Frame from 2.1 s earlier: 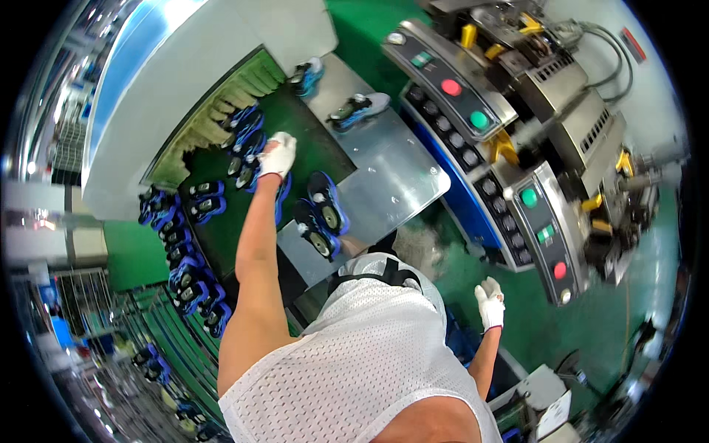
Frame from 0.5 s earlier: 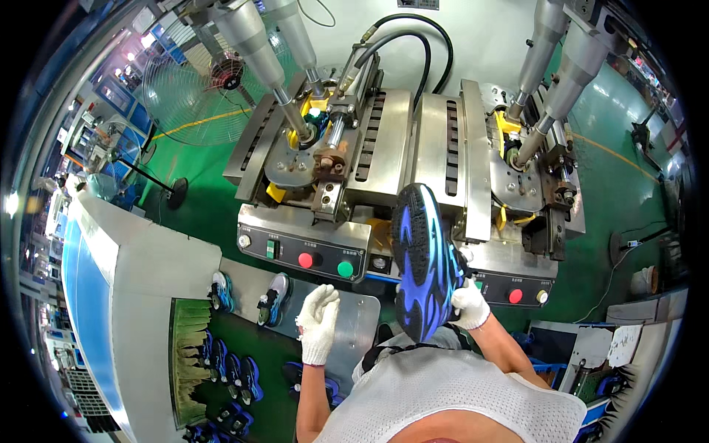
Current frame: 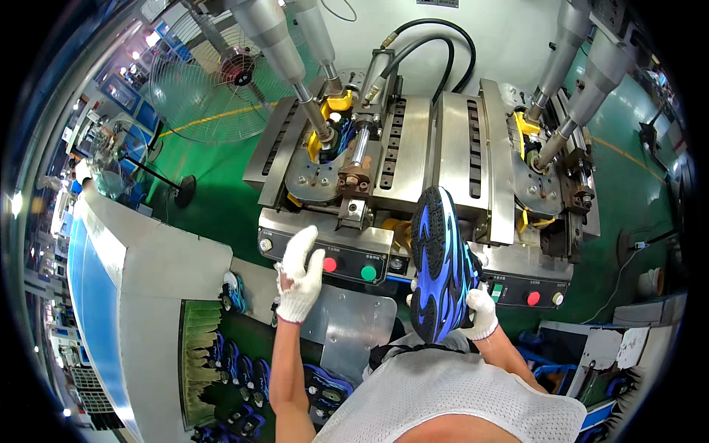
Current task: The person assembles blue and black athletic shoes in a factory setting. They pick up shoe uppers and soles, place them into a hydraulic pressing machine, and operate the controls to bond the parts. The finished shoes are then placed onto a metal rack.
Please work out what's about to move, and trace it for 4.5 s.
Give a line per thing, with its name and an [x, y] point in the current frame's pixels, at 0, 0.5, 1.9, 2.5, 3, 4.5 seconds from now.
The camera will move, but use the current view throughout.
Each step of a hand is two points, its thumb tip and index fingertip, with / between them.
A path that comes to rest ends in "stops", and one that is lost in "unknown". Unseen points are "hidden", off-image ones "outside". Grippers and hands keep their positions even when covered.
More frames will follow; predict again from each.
black and blue athletic shoe: [441, 264] [442, 262] [356, 151] [348, 130] [325, 161] hidden
black and blue athletic shoe: [336, 135] [337, 144] [328, 358] [330, 355] [331, 367] [331, 367]
black and blue athletic shoe: [248, 426] [248, 426] [248, 426] [248, 426] [248, 426] [305, 342]
left hand: [321, 252]/[314, 232] [336, 167]/[325, 154] [342, 370]/[319, 369] [351, 358]/[331, 363] [298, 391]/[283, 393] [335, 368]/[331, 361]
right hand: [458, 298]/[435, 269] [454, 293]/[449, 269] [349, 142]/[354, 141] [327, 125]/[335, 120] [387, 268]/[371, 236] [335, 364]/[331, 346]

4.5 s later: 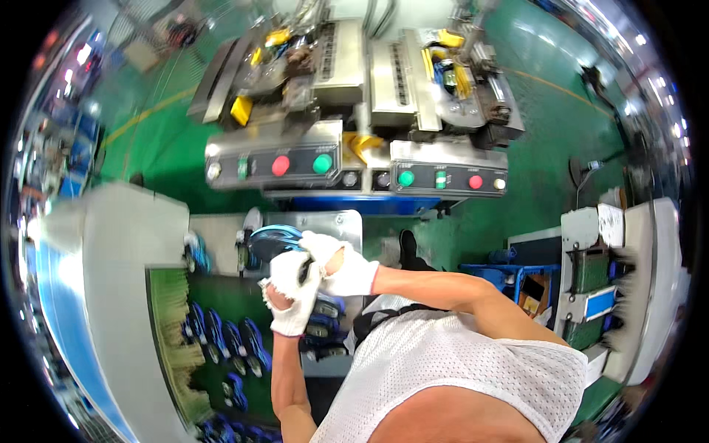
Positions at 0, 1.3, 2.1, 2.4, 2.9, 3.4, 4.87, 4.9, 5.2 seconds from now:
black and blue athletic shoe: [326, 307] [326, 307] [326, 307] [326, 307] [310, 288] [455, 249] hidden hidden hidden
black and blue athletic shoe: [277, 244] [488, 106] [440, 78] [448, 72] [461, 62] stops
black and blue athletic shoe: [445, 75] [445, 93] [318, 266] [321, 269] [318, 261] [487, 261] hidden hidden hidden
black and blue athletic shoe: [255, 347] [255, 347] [255, 347] [255, 347] [255, 347] [255, 347] [255, 347] [255, 347] [269, 338]
left hand: [314, 270]/[308, 259] [435, 100]/[419, 90] [344, 270]/[321, 281] [330, 297]/[309, 300] [328, 294]/[305, 297] [447, 277]/[439, 248] [231, 340]/[231, 344] [237, 341]/[235, 345] [276, 345]/[261, 346]
right hand: [314, 271]/[304, 251] [497, 113]/[494, 118] [420, 104]/[432, 78] [401, 202]/[390, 172] [335, 278]/[338, 256] [481, 275]/[478, 278] [446, 257]/[445, 243] [445, 256]/[443, 243] [430, 256]/[429, 241]

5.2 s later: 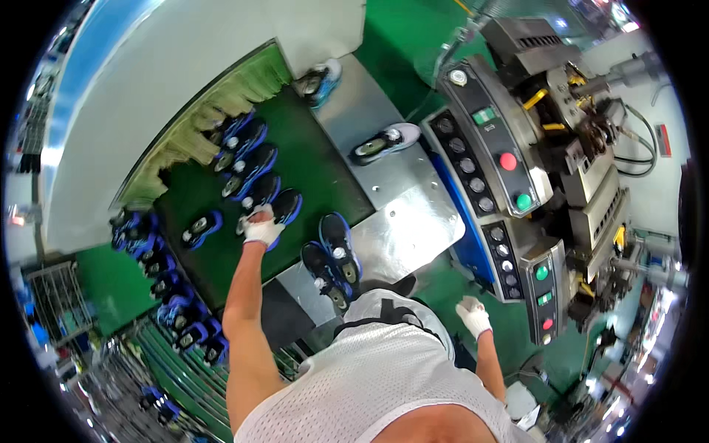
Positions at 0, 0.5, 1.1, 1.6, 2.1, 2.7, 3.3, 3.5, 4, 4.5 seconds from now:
black and blue athletic shoe: hidden hidden [640, 151] [640, 151] [640, 151] [564, 100] [586, 103] [458, 157] [374, 233] [372, 218]
black and blue athletic shoe: [280, 214] [338, 225] [556, 257] [559, 244] [565, 236] [542, 254] [572, 129] [545, 95] [538, 101] [561, 110]
left hand: [280, 226]/[266, 212] [323, 227]/[319, 199] [484, 215]/[485, 195] [482, 196]/[480, 175] [534, 146]/[544, 131] [537, 101]/[546, 89] [521, 103]/[531, 84] [414, 186]/[414, 164] [366, 255]/[358, 240] [375, 251]/[369, 235]
right hand: [457, 307]/[464, 296] [396, 258]/[384, 241] [554, 293]/[550, 254] [554, 276]/[552, 241] [561, 264]/[556, 238] [535, 283]/[537, 272] [576, 139]/[573, 133] [546, 84]/[545, 87] [540, 86]/[541, 88] [527, 78]/[526, 81]

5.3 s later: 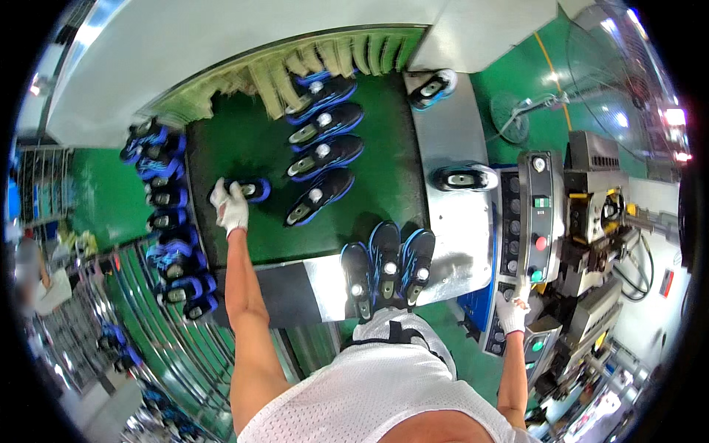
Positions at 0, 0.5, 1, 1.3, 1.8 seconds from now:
black and blue athletic shoe: [583, 350] [583, 350] [583, 350] [583, 350] [577, 336]
black and blue athletic shoe: [246, 190] [331, 215] [540, 377] [525, 400] [519, 410]
left hand: [236, 185]/[220, 181] [306, 208]/[300, 198] [551, 365]/[565, 367] [579, 347]/[589, 333] [580, 335]/[582, 322]
right hand: [499, 296]/[522, 277] [440, 321]/[459, 288] [525, 359]/[536, 343] [506, 401]/[507, 387] [496, 410]/[496, 403]

